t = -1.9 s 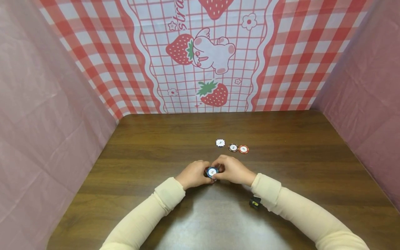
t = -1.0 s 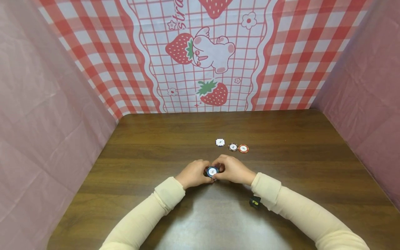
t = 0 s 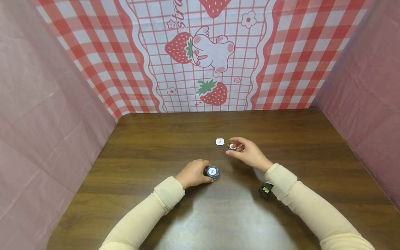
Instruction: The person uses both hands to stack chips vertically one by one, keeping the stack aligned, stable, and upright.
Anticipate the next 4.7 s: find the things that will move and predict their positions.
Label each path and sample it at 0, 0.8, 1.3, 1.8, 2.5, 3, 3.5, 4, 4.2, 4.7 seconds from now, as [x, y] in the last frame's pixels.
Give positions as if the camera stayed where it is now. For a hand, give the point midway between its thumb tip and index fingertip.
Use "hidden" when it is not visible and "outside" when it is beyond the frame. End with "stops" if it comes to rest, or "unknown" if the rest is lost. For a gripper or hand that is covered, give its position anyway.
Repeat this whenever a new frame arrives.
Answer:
red poker chip: [243, 148] [243, 148] [243, 148] [243, 148] [242, 148] [242, 147] [242, 148] [237, 147] [233, 148] [222, 156]
right hand: [232, 146] [248, 143] [247, 146] [247, 148] [246, 148] [246, 148] [246, 148] [241, 148] [238, 149] [226, 157]

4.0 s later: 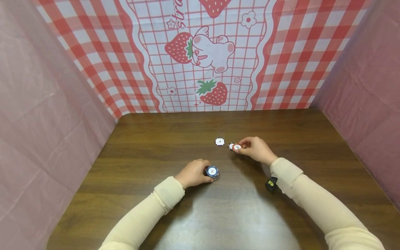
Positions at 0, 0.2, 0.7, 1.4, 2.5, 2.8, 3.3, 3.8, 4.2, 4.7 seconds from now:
red poker chip: [237, 147] [233, 148] [222, 156] [212, 168] stops
right hand: [241, 148] [238, 149] [225, 157] [216, 169] [215, 170] [215, 171] [215, 171] [217, 161] [223, 152] [232, 144]

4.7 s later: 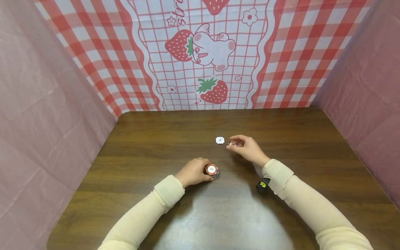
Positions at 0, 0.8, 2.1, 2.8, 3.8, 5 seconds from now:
dark brown poker chip: [233, 144] [232, 145] [232, 144] [232, 145] [230, 146] [214, 164]
right hand: [232, 143] [236, 143] [236, 145] [235, 146] [234, 147] [219, 165]

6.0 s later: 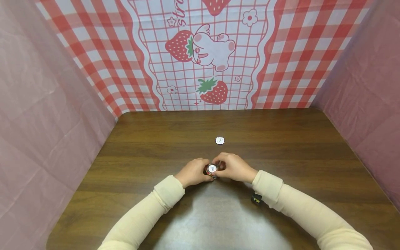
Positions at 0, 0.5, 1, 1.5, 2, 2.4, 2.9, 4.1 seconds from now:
right hand: [217, 168] [216, 169] [217, 163] [221, 149] [225, 139] stops

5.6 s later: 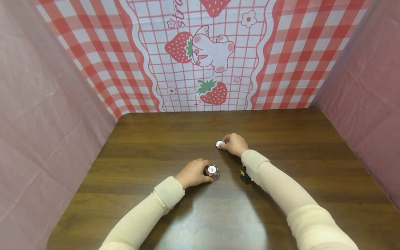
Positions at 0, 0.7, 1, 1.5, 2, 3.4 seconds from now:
white poker chip: [221, 144] [221, 144] [220, 144] [214, 152] [212, 162] hidden
right hand: [224, 144] [225, 144] [224, 145] [218, 154] [216, 163] unknown

